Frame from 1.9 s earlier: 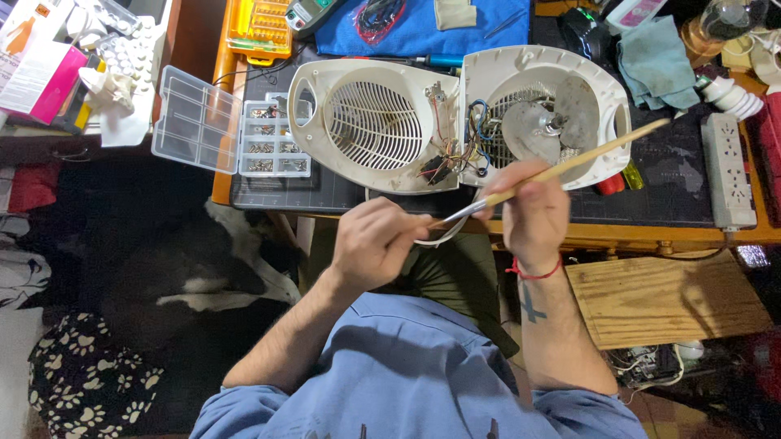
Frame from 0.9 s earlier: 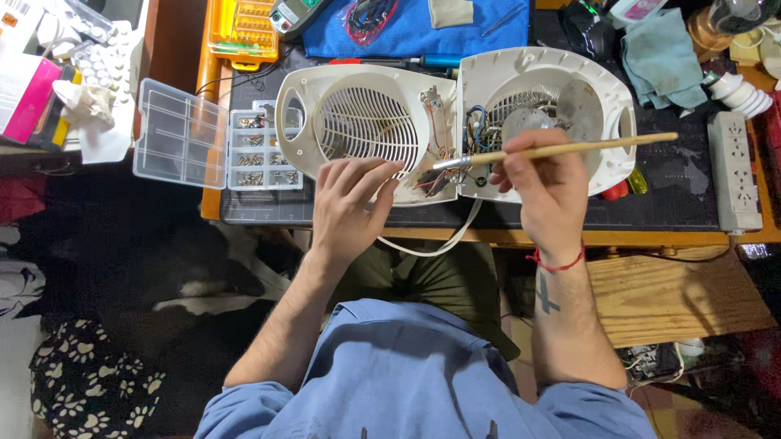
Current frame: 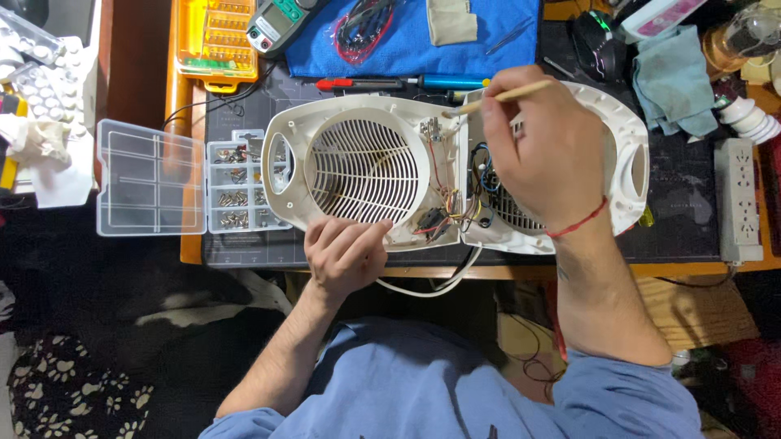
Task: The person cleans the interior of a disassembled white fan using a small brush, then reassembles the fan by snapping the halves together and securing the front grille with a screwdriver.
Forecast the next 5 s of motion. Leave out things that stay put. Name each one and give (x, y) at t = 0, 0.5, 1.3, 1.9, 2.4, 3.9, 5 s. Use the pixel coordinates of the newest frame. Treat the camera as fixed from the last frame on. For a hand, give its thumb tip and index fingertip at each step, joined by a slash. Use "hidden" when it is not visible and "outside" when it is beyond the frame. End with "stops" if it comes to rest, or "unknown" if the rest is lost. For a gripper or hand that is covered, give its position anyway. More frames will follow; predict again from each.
small wooden-handled paintbrush: (498, 99) (467, 86) (446, 98) (449, 89) (439, 94) (368, 88) (527, 167)
left hand: (372, 233)/(389, 224) (368, 233)/(389, 230) (369, 235)/(388, 230) (369, 233)/(389, 230) (370, 233)/(389, 230) (368, 234)/(387, 232) (372, 248)/(376, 239)
right hand: (490, 97)/(490, 100) (457, 92)/(464, 100) (440, 99)/(441, 101) (438, 96)/(446, 107) (434, 95)/(432, 98) (370, 89)/(365, 97) (576, 148)/(550, 150)

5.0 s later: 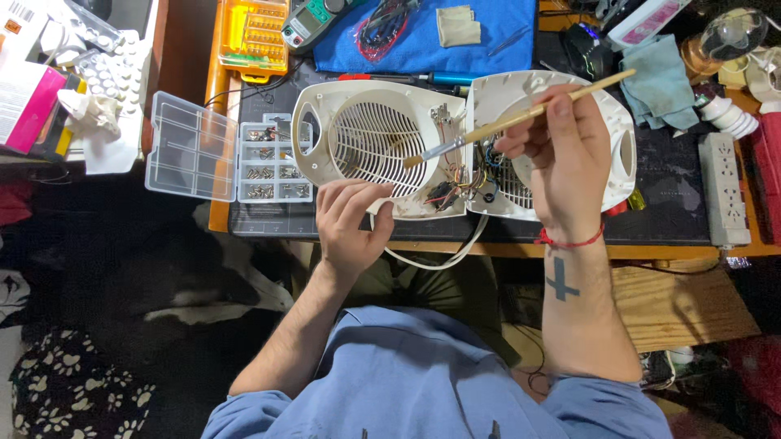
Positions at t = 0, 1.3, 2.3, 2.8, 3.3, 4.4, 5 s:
small wooden-handled paintbrush: (520, 118) (563, 183) (564, 192) (561, 189) (551, 197) (607, 183) (630, 177)
left hand: (385, 199)/(389, 191) (442, 243)/(436, 241) (428, 278)/(431, 276) (421, 259)/(427, 261) (434, 257)/(438, 233) (405, 217)/(424, 210) (421, 188)/(441, 186)
right hand: (559, 98)/(538, 103) (565, 178)/(531, 178) (567, 191)/(537, 194) (563, 187)/(533, 190) (549, 197)/(524, 192) (620, 180)/(597, 171) (639, 176)/(633, 171)

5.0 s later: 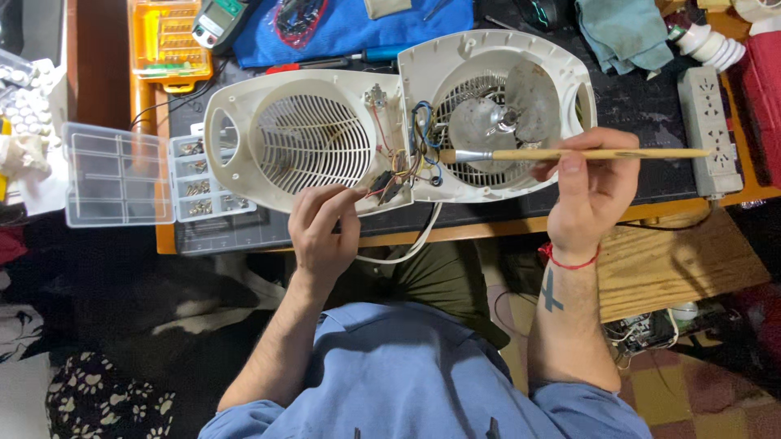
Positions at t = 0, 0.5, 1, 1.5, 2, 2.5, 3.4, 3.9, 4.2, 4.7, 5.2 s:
small wooden-handled paintbrush: (574, 155) (514, 184) (529, 192) (521, 183) (531, 176) (517, 193) (518, 196) (503, 185) (503, 192) (500, 188) (501, 177)
left hand: (348, 195)/(367, 191) (361, 211)/(379, 203) (408, 220)/(424, 212) stops
right hand: (580, 155)/(578, 146) (500, 185)/(491, 181) (510, 196)/(497, 195) (507, 180)/(498, 182) (511, 173)/(503, 180) (500, 193)/(494, 198) (500, 192)/(492, 196) (480, 187)/(480, 187) (475, 189)/(472, 187) (476, 184)/(473, 189) (482, 171)/(484, 177)

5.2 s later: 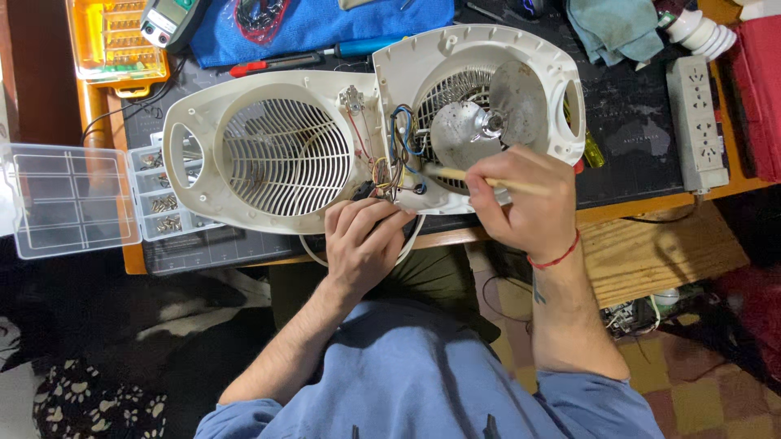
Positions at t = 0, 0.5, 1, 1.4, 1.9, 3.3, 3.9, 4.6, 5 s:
small wooden-handled paintbrush: (486, 179) (550, 174) (464, 103) (467, 88) (457, 82) (489, 87) (472, 74) (456, 79) (467, 71)
right hand: (466, 174)/(468, 179) (535, 173)/(529, 170) (458, 105)/(451, 97) (454, 85)/(447, 88) (451, 78)/(445, 78) (482, 79)/(475, 79) (465, 73)/(462, 74) (450, 73)/(445, 76) (460, 69)/(451, 74)

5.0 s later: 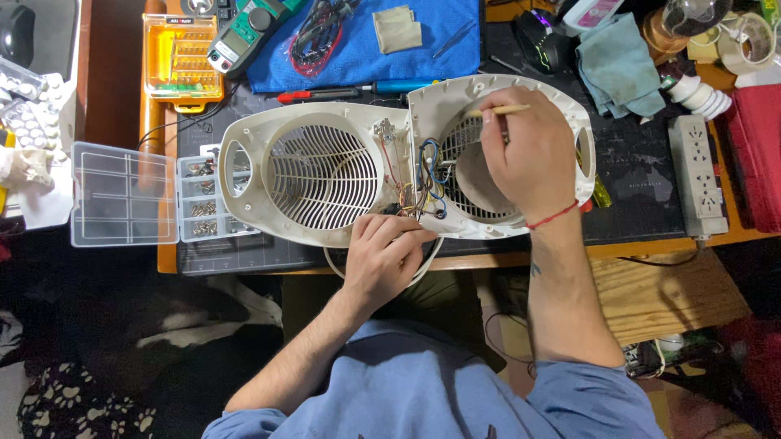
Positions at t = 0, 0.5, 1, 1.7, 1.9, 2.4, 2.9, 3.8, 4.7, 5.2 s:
small wooden-handled paintbrush: (495, 111) (494, 111) (477, 127) (476, 122) (474, 120) (504, 126) (557, 166) (490, 242) (510, 230) (542, 227)
left hand: (417, 237)/(431, 237) (418, 237)/(432, 238) (417, 237)/(431, 237) (417, 237)/(431, 237) (417, 237)/(431, 237) (418, 236)/(430, 237) (414, 242)/(425, 237) (376, 283)/(373, 281) (345, 301)/(364, 293) (348, 269)/(358, 265)
right hand: (490, 109)/(481, 113) (486, 108)/(481, 112) (467, 126)/(464, 131) (468, 121)/(464, 124) (466, 121)/(461, 122) (492, 127)/(483, 129) (584, 154)/(570, 153) (470, 242)/(453, 237) (486, 236)/(472, 233) (512, 233)/(513, 221)

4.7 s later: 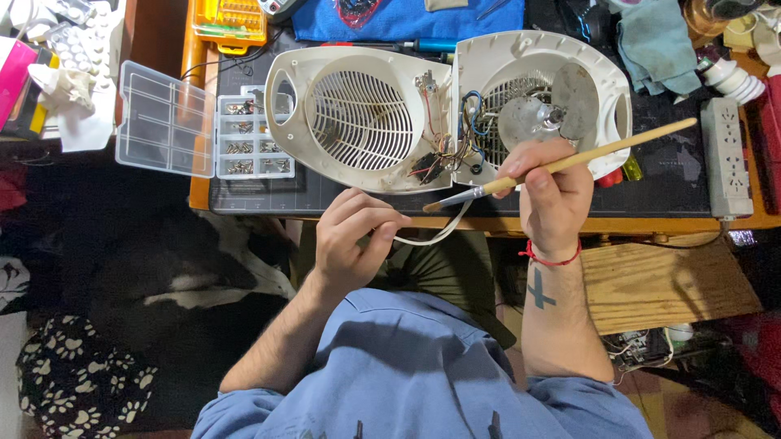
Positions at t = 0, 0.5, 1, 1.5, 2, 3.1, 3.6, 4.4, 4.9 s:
small wooden-handled paintbrush: (559, 166) (590, 166) (613, 168) (661, 164) (631, 171) (664, 188) (559, 168) (626, 148) (635, 138)
left hand: (393, 222)/(408, 221) (394, 198)/(404, 192) (417, 188)/(424, 178) (482, 179)/(475, 175) (486, 178)/(475, 185) (477, 176)/(472, 182) (476, 178)/(466, 191) stops
right hand: (536, 169)/(517, 172) (561, 169)/(558, 163) (605, 171)/(596, 161) (638, 159)/(618, 158) (589, 167)/(580, 165) (677, 188)/(648, 185) (547, 164)/(539, 162) (616, 143)/(602, 151) (626, 131)/(616, 140)

